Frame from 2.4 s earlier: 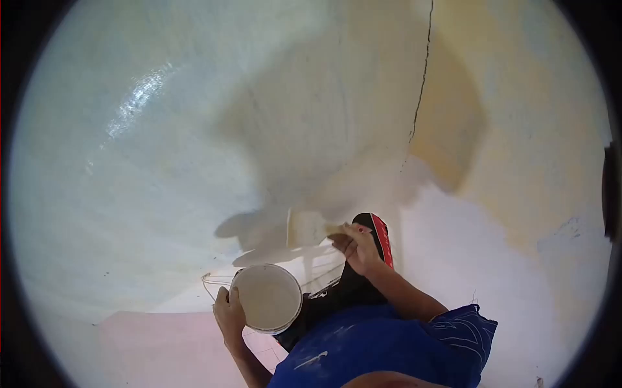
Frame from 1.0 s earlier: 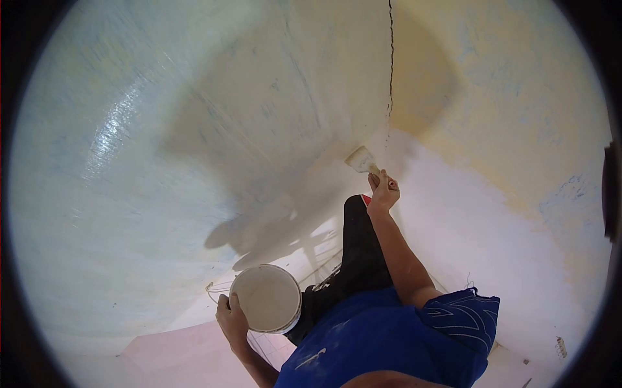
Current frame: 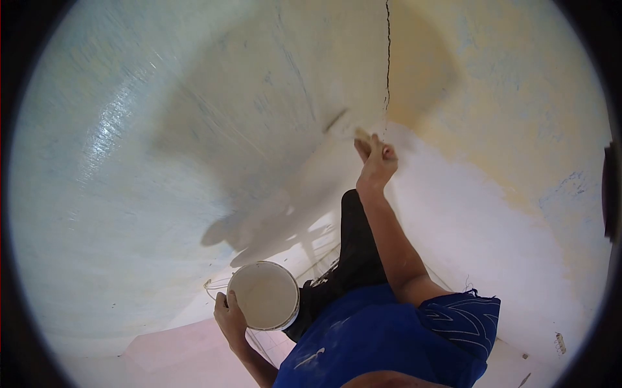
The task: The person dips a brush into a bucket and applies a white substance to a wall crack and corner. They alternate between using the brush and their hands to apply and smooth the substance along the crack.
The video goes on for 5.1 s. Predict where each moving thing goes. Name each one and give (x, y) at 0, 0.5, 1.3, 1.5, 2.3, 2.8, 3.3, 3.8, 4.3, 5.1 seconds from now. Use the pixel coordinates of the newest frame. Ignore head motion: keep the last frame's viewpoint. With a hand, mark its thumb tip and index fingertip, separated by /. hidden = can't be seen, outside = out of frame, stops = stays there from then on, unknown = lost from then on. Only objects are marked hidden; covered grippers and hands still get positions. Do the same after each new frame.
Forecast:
white paint bucket: (263, 296) (262, 296) (263, 295) (264, 295) (263, 294) (256, 305) (250, 308) (250, 309) (253, 307) (262, 295)
wide paintbrush: (351, 130) (368, 132) (376, 131) (380, 143) (359, 153) (261, 288) (252, 311) (254, 310) (250, 292) (322, 198)
right hand: (377, 137)/(377, 148) (388, 141)/(389, 151) (396, 140)/(394, 145) (393, 144)/(394, 152) (381, 157)/(384, 163) (266, 266)/(271, 266) (251, 309)/(259, 299) (254, 314)/(255, 308) (251, 272)/(258, 274) (350, 197)/(347, 200)

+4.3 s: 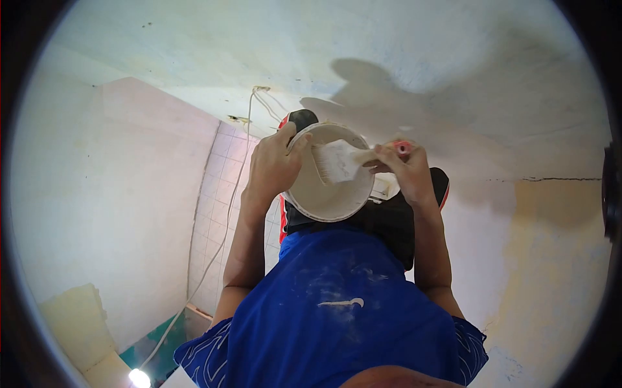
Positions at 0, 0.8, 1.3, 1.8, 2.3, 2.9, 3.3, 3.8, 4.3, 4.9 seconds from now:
wide paintbrush: (347, 160) (460, 170) (512, 176) (532, 200) (491, 195) (527, 197) (504, 197) (516, 199) (535, 198) (525, 193)
right hand: (377, 148)/(378, 157) (470, 194)/(468, 194) (509, 206)/(503, 206) (525, 229)/(520, 228) (491, 215)/(485, 217) (522, 221)/(516, 223) (504, 218)/(497, 220) (514, 219)/(509, 221) (529, 222)/(524, 221) (522, 215)/(517, 216)

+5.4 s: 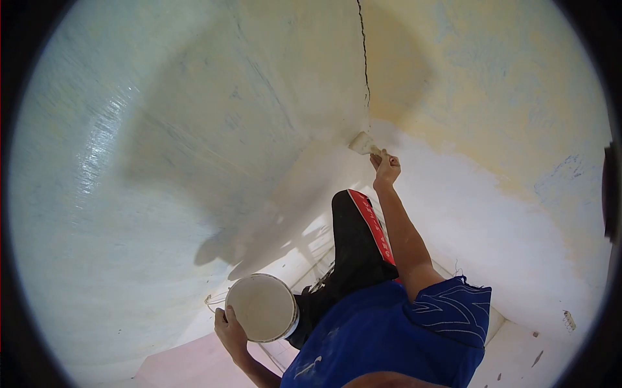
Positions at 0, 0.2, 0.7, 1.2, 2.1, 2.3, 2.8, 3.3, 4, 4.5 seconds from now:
white paint bucket: (261, 307) (262, 307) (261, 307) (261, 305) (261, 307) (260, 307) (259, 307) (254, 310) (249, 318) (249, 319)
wide paintbrush: (366, 145) (368, 121) (371, 149) (357, 121) (352, 139) (354, 145) (350, 145) (300, 203) (259, 317) (252, 315)
right hand: (384, 147)/(384, 153) (388, 129)/(389, 136) (386, 150)/(387, 155) (381, 134)/(379, 137) (373, 148)/(372, 153) (370, 147)/(372, 152) (369, 151)/(370, 156) (327, 186)/(326, 191) (262, 319)/(264, 311) (257, 318)/(259, 309)

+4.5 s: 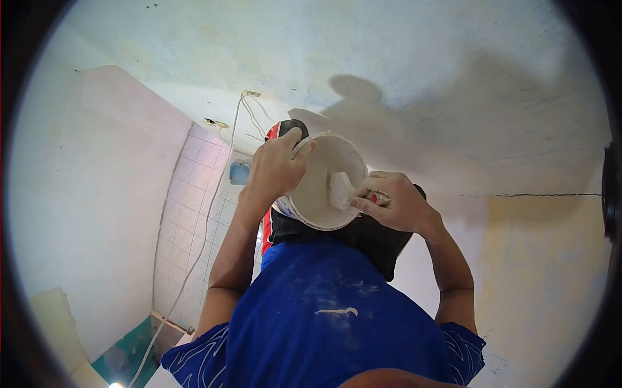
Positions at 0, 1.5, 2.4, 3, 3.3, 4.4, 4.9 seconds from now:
white paint bucket: (323, 182) (325, 182) (380, 203) (455, 231) (458, 241) (453, 244) (450, 243)
wide paintbrush: (348, 192) (313, 172) (390, 194) (436, 208) (444, 217) (441, 237) (444, 234)
left hand: (311, 144)/(295, 151) (312, 144)/(293, 151) (375, 165)/(352, 166) (465, 200)/(452, 193) (469, 212)/(458, 204) (468, 223)/(459, 212) (465, 223)/(458, 215)
right hand: (355, 204)/(357, 197) (323, 189)/(318, 184) (407, 213)/(404, 201) (434, 228)/(435, 219) (440, 238)/(440, 225) (439, 234)/(442, 231) (437, 233)/(441, 233)

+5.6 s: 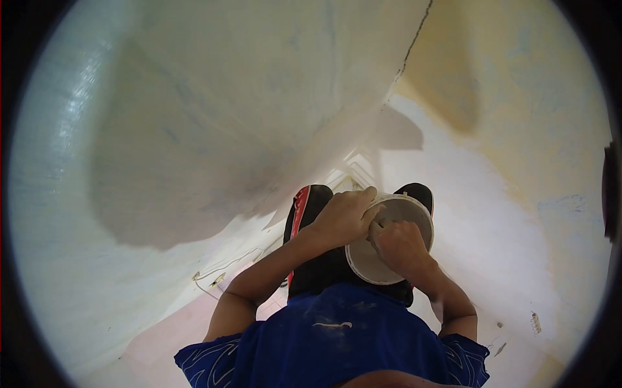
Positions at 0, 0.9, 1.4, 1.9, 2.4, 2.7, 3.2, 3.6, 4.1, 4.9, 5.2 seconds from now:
white paint bucket: (389, 239) (422, 219) (450, 211) (454, 228) (440, 235) (425, 240) (422, 234) (419, 221) (419, 218) stops
wide paintbrush: (377, 224) (413, 220) (451, 210) (463, 233) (462, 231) (457, 244) (457, 241) (466, 227) (495, 185) (516, 177) hidden
left hand: (384, 207)/(367, 206) (420, 189)/(400, 187) (440, 182)/(424, 181) (452, 196)/(437, 191) (437, 199)/(418, 195) (413, 202)/(391, 200) (406, 197)/(382, 200) (405, 182)/(382, 188) (405, 186)/(390, 190) stops
right hand: (376, 239)/(380, 234) (422, 232)/(420, 226) (456, 226)/(457, 220) (479, 234)/(477, 232) (499, 234)/(483, 245) (500, 235)/(484, 247) (493, 233)/(485, 238) (503, 226)/(491, 235) (528, 193)/(519, 204) (545, 192)/(536, 197) unknown

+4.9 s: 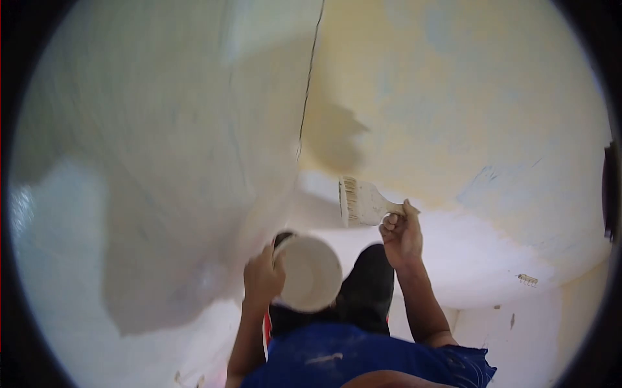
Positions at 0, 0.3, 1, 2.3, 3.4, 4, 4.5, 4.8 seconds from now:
wide paintbrush: (371, 205) (444, 28) hidden outside hidden hidden outside outside
right hand: (409, 199)/(400, 209) (513, 44)/(493, 47) unknown

